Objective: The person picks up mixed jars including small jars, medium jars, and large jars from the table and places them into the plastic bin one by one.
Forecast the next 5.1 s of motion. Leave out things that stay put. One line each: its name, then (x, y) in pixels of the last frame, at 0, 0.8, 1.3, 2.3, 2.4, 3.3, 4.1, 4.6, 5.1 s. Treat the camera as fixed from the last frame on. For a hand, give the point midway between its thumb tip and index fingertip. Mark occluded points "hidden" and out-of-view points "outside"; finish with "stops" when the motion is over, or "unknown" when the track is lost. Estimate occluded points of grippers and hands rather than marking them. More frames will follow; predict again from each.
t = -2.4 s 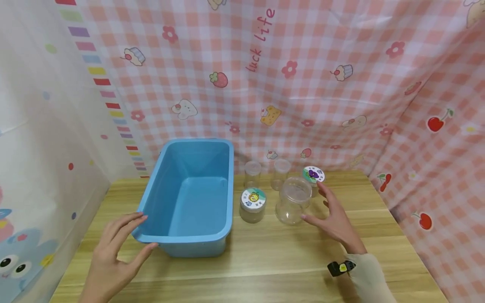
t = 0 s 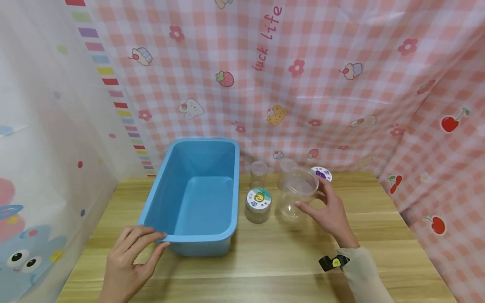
large clear plastic jar: (297, 195) (289, 178) (276, 168) (241, 160) (234, 162) (199, 192) (194, 221) stops
right hand: (301, 186) (291, 173) (280, 164) (244, 157) (239, 158) (200, 184) (217, 178) (234, 176) (247, 178)

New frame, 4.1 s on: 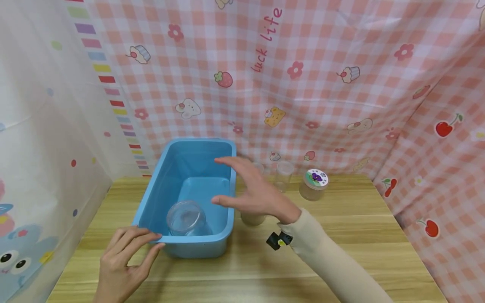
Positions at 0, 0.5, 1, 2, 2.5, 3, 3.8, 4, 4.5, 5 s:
medium jar with yellow cartoon lid: (252, 218) (252, 218) (252, 218) (252, 218) (254, 207) (254, 207) (256, 206) (256, 204) (258, 199) (256, 195)
right hand: (214, 179) (232, 177) (245, 179) (256, 191) (254, 198) (254, 201) (255, 200) (255, 198) (257, 194) (256, 190)

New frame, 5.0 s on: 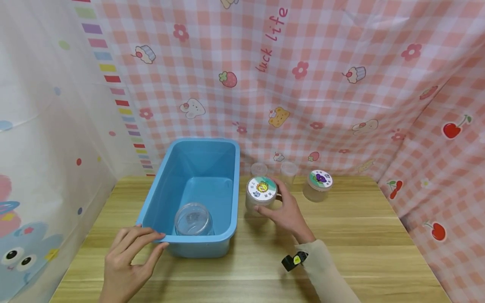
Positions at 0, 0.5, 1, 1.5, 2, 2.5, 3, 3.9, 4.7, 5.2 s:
medium jar with yellow cartoon lid: (261, 195) (259, 189) (256, 182) (251, 173) (242, 166) (229, 163) (217, 162) (191, 198) stops
right hand: (260, 190) (258, 184) (254, 177) (250, 168) (240, 162) (227, 160) (215, 162) (222, 160) (249, 163) (265, 166)

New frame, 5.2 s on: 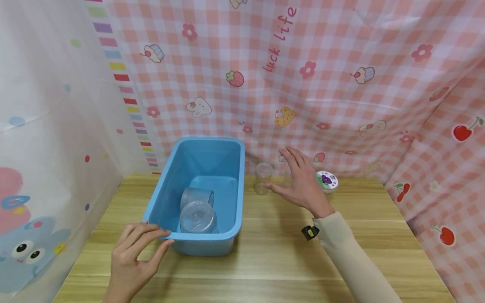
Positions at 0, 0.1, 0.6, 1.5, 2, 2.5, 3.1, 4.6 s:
right hand: (271, 166) (275, 166) (293, 166) (313, 171) (320, 176) (320, 183) (323, 180) (321, 170)

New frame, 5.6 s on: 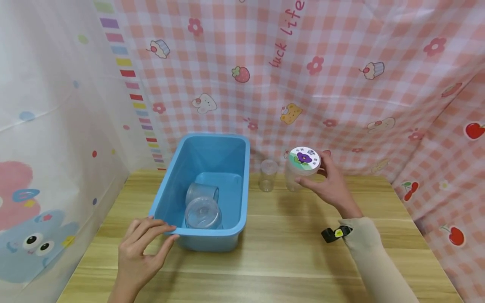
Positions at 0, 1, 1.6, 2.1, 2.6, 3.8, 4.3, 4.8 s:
medium jar with purple cartoon lid: (302, 167) (268, 157) (243, 154) (230, 159) (220, 178) (228, 178) stops
right hand: (299, 164) (266, 156) (242, 154) (228, 160) (221, 165) (250, 157) (263, 154) (278, 153)

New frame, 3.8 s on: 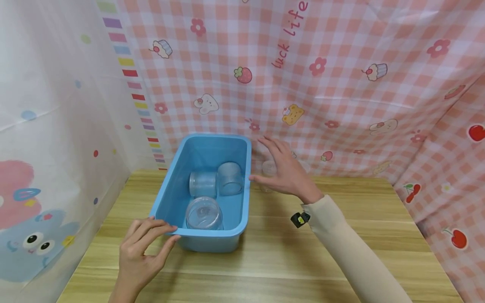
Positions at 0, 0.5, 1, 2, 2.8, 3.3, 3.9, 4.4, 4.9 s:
right hand: (252, 158) (265, 154) (280, 154) (295, 160) (295, 168) (296, 170) (298, 169) stops

